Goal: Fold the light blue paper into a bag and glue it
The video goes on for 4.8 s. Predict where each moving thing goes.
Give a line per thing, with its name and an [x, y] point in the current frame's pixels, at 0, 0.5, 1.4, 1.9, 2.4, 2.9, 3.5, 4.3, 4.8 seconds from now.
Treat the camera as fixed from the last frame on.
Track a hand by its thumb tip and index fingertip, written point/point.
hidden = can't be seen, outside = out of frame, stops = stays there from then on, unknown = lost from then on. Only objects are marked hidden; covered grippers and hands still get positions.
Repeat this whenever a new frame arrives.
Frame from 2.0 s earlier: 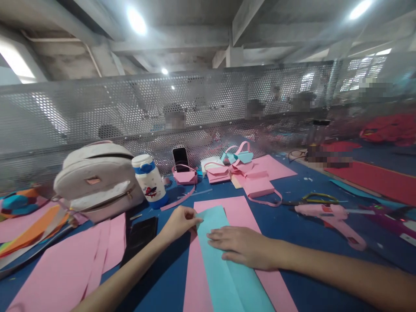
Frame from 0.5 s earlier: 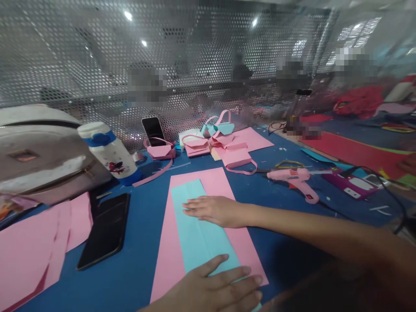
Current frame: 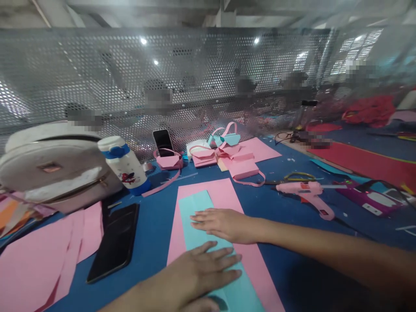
light blue paper sheet: [212, 251] [211, 247] [214, 251] [214, 253] [216, 258] [214, 262] [229, 257] [216, 235] [222, 227]
left hand: outside/[250, 273] [199, 254]/[216, 230] stops
right hand: [205, 233]/[190, 228] [209, 236]/[190, 216] [208, 204]/[202, 191] [238, 249]/[220, 240] outside outside [258, 253]/[242, 219] [243, 205]/[251, 214] [243, 211]/[250, 214]

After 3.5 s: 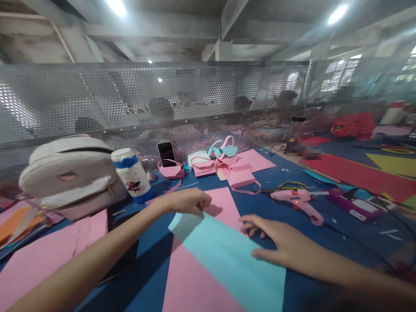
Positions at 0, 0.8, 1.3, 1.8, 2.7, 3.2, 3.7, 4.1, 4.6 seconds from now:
light blue paper sheet: [228, 258] [216, 237] [221, 230] [225, 238] [220, 201] [217, 216] [218, 258] [228, 264] [221, 221]
left hand: [202, 218]/[202, 214] [181, 228]/[162, 237] [177, 235]/[189, 204] [185, 234]/[196, 232] [189, 179]/[160, 143] [194, 206]/[197, 200] [187, 217]/[186, 224] [203, 215]/[197, 237] [189, 199]/[203, 201]
right hand: [254, 254]/[239, 223] [240, 211]/[248, 219] [239, 215]/[246, 219] [240, 226]/[253, 231] [227, 176]/[227, 182] [231, 190]/[229, 194] [246, 210]/[232, 219] [215, 226]/[203, 212] [226, 196]/[222, 195]

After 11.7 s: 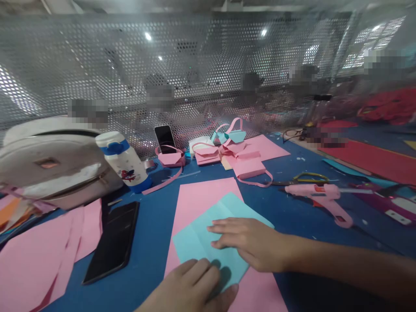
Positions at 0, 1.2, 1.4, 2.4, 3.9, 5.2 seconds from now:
light blue paper sheet: [220, 243] [225, 227] [227, 225] [222, 233] [242, 264] [234, 252]
left hand: [229, 291]/[241, 284] [242, 269]/[270, 239] [249, 257]/[273, 237] [242, 270]/[267, 222] [215, 241]/[207, 209] [182, 245]/[200, 238]

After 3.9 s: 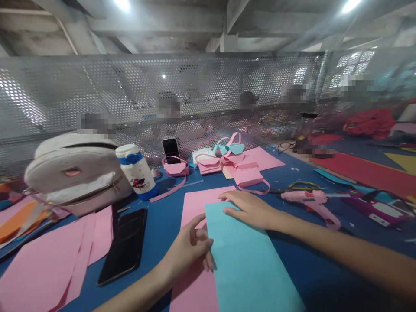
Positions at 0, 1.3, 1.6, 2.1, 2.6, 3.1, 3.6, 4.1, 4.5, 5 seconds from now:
light blue paper sheet: [246, 260] [238, 249] [238, 249] [245, 245] stops
left hand: [221, 237]/[212, 214] [192, 245]/[207, 237] [192, 241]/[208, 237] [196, 249]/[217, 233] [207, 267]/[216, 248] [207, 272]/[216, 249] [204, 272]/[216, 251] [204, 272]/[216, 250] [206, 272]/[216, 250] [207, 274]/[216, 251]
right hand: [224, 211]/[218, 202] [210, 229]/[211, 222] [210, 229]/[211, 223] [210, 222]/[207, 219] [208, 230]/[206, 227] stops

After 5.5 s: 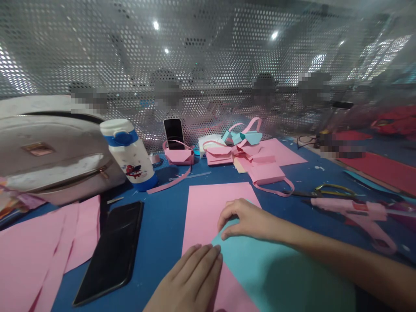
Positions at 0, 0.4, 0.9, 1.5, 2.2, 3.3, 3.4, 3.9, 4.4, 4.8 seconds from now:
light blue paper sheet: [278, 267] [278, 266] [279, 267] [256, 286] [255, 281] [270, 274] [271, 275] [275, 284] [275, 286] [278, 283]
left hand: [226, 308]/[226, 260] [225, 302]/[222, 258] [223, 297]/[227, 262] [219, 268]/[218, 301] [219, 256]/[213, 292] outside/[246, 295] outside/[249, 302] outside outside outside
right hand: [220, 241]/[217, 235] [220, 240]/[217, 233] [221, 239]/[219, 234] [207, 225]/[210, 219] [208, 224]/[209, 220] [214, 232]/[214, 228] stops

